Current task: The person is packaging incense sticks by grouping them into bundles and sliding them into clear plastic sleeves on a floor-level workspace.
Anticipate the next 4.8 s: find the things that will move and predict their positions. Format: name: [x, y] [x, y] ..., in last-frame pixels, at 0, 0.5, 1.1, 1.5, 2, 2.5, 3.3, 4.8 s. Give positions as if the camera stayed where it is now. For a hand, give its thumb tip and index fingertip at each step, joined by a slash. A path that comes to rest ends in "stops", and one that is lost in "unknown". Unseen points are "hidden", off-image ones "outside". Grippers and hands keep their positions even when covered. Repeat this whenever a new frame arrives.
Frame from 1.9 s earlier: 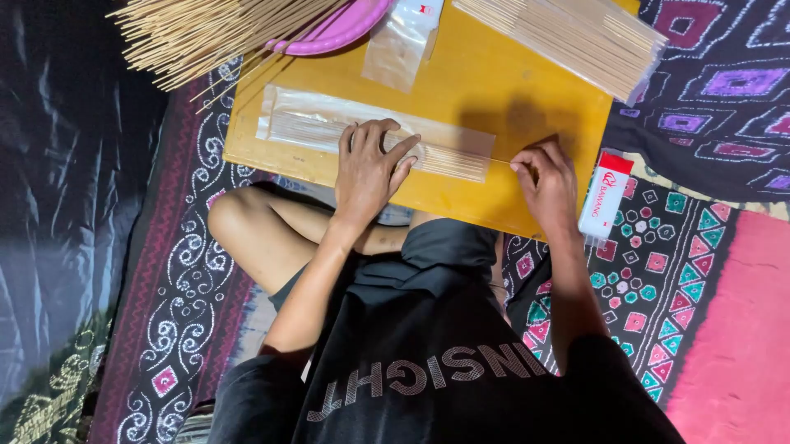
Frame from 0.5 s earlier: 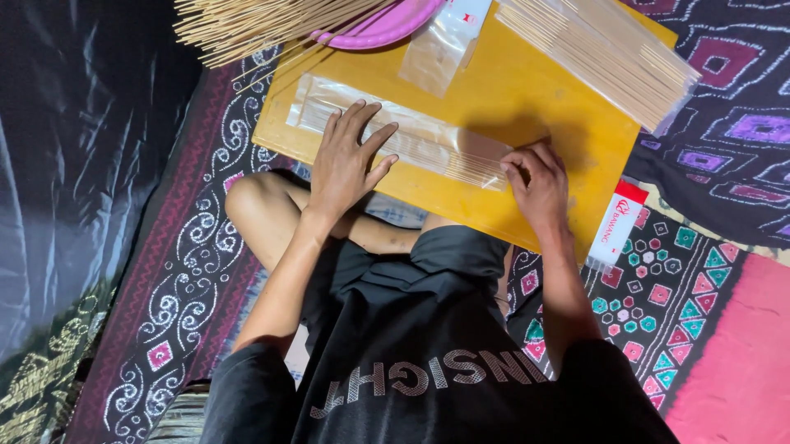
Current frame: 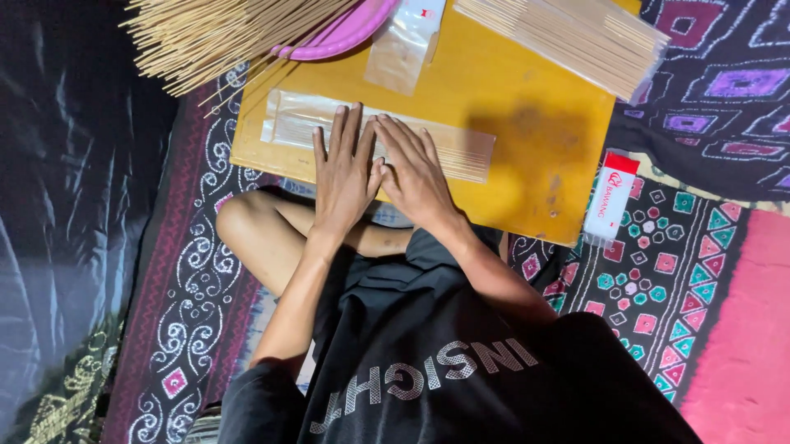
clear plastic sleeve of incense sticks: [378, 136] [378, 136] [378, 136] [378, 136] [378, 136] [378, 136] [373, 123] [376, 118]
thin tan incense stick: hidden hidden hidden hidden [346, 2] [490, 28] [551, 146] [536, 148]
left hand: [380, 158]/[375, 119] [389, 163]/[371, 118] [327, 48]/[326, 30] [317, 19]/[314, 15] [339, 18]/[331, 12] [452, 73]/[450, 68] [457, 133]/[462, 128] [467, 121]/[474, 98]
right hand: [384, 167]/[376, 123] [424, 194]/[453, 141] [400, 106]/[391, 69] [350, 49]/[351, 47] [356, 15]/[350, 12] [488, 36]/[490, 28] [549, 157]/[545, 146] [536, 158]/[534, 142]

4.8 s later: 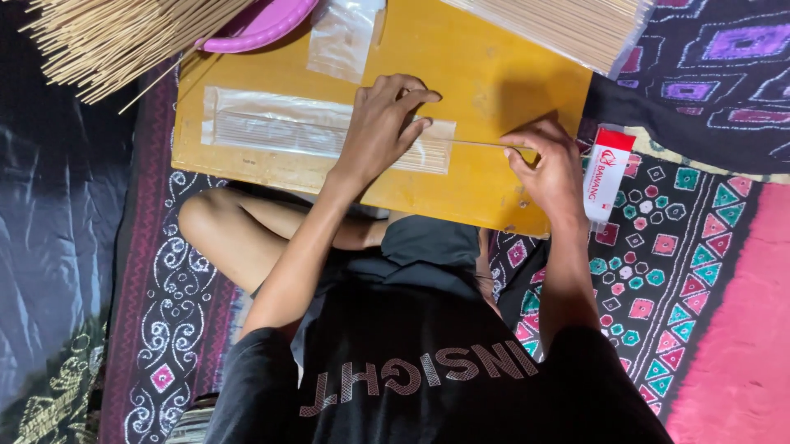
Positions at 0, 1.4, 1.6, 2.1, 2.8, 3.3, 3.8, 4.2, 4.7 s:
thin tan incense stick: [509, 146] [451, 146] [447, 142] [405, 138] [386, 138] [413, 145] [397, 143] [371, 140] hidden
left hand: [429, 124]/[434, 99] [377, 163]/[381, 134] [377, 162]/[379, 134] [377, 166]/[376, 137] [379, 167]/[377, 139] [340, 172]/[322, 131] stops
right hand: [510, 156]/[505, 140] [514, 162]/[513, 158] [510, 156]/[508, 152] [482, 150]/[481, 142] [473, 150]/[474, 144] [504, 157]/[502, 152] [491, 148]/[491, 147] [465, 148]/[465, 145] [460, 144]/[462, 132]

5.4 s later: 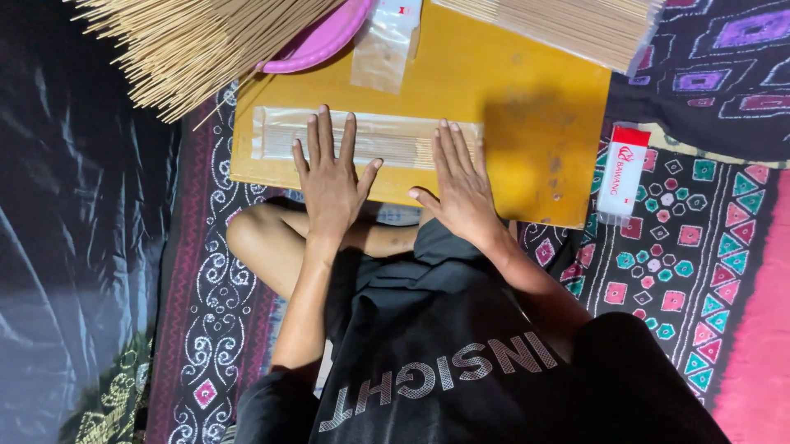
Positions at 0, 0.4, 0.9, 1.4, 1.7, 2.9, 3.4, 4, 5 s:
clear plastic sleeve of incense sticks: [367, 141] [367, 141] [367, 141] [367, 141] [367, 141] [348, 136] [352, 136] [355, 136] [356, 129]
thin tan incense stick: hidden hidden hidden hidden [313, 23] [560, 127] [556, 131] [552, 130] [539, 137]
left hand: [382, 161]/[351, 117] [375, 161]/[344, 118] [288, 47]/[276, 26] [287, 36]/[284, 29] [319, 42]/[299, 44] [454, 136]/[454, 127] [452, 133]/[456, 132] [450, 132]/[456, 134] [460, 121]/[459, 126]
right hand: [409, 189]/[434, 135] [441, 188]/[470, 141] [345, 58]/[333, 43] [328, 36]/[314, 18] [333, 16]/[320, 1] [538, 135]/[532, 126] [530, 139]/[525, 131] [529, 139]/[523, 131] [524, 143]/[516, 137]

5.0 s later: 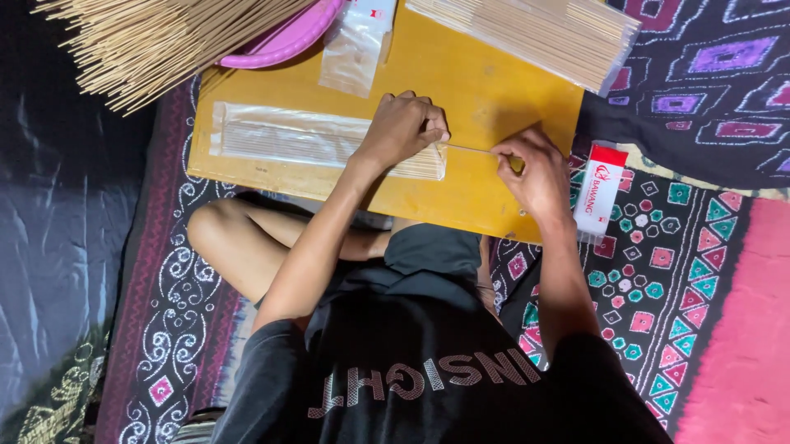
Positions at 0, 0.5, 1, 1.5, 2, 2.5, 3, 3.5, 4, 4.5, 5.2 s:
thin tan incense stick: [518, 155] [513, 154] [498, 155] [485, 150] [463, 149] [449, 149] [404, 146] [431, 146] [396, 145] [390, 145] [370, 144]
left hand: [439, 135]/[438, 140] [426, 119]/[425, 117] [417, 169]/[423, 133] [459, 180]/[454, 131] [404, 168]/[392, 128] [379, 169]/[365, 136] [378, 173]/[373, 136] stops
right hand: [504, 160]/[496, 154] [501, 160]/[495, 149] [489, 163]/[485, 142] [523, 160]/[524, 155] [519, 167]/[522, 151] [524, 162]/[524, 160] [479, 154]/[479, 149] [523, 158]/[526, 157] [483, 156]/[487, 151] [479, 157]/[482, 154] [458, 155]/[462, 151]

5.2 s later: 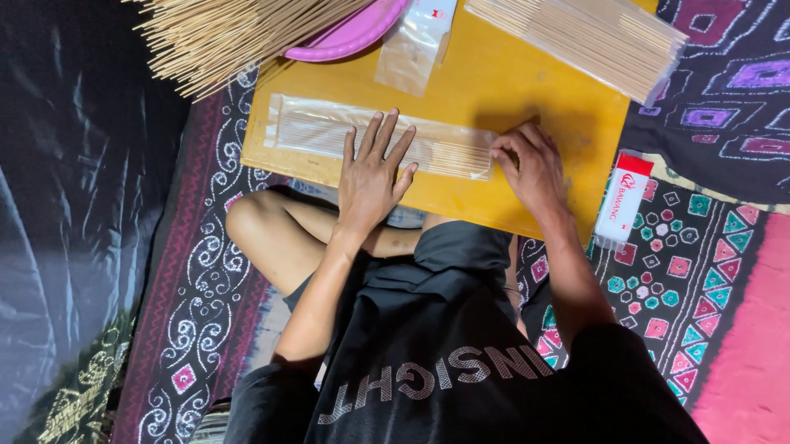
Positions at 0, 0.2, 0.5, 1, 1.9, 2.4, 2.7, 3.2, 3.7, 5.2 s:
left hand: [416, 164]/[414, 130] [416, 166]/[415, 130] [415, 165]/[415, 130] [417, 163]/[414, 128] [418, 165]/[416, 130] [418, 166]/[416, 131] [418, 164]/[415, 128] [395, 157]/[376, 112] [349, 137]/[313, 97] [316, 27]/[307, 7]
right hand: [492, 153]/[497, 149] [494, 153]/[499, 149] [490, 154]/[493, 150] [504, 160]/[499, 150] [495, 169]/[494, 153] [498, 170]/[493, 153] [490, 169]/[498, 149] [399, 177]/[420, 125] [440, 191]/[475, 139] outside

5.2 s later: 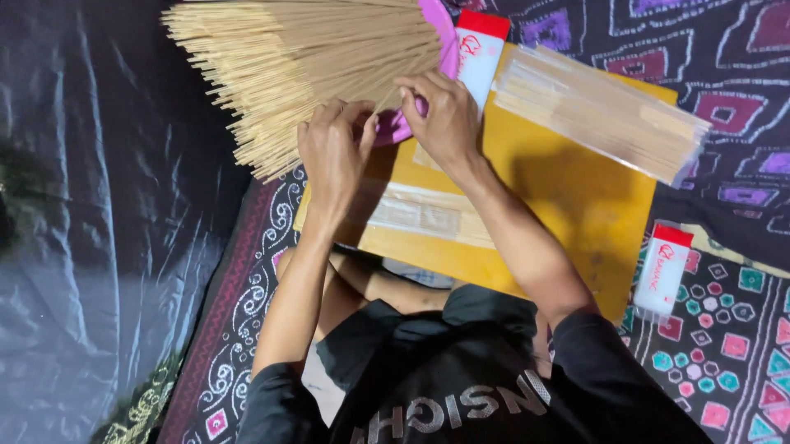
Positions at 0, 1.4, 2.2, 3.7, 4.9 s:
clear plastic sleeve of incense sticks: [413, 212] [399, 197] stops
thin tan incense stick: [385, 101] [592, 220] [568, 220] [491, 205] [436, 195]
left hand: [374, 120]/[368, 106] [488, 213]/[489, 201] [445, 189]/[459, 182] [442, 199]/[449, 196] [443, 199]/[450, 199]
right hand: [411, 93]/[400, 83] [582, 227]/[576, 217] [537, 221]/[530, 212] [561, 222]/[563, 219] [519, 213]/[522, 211]

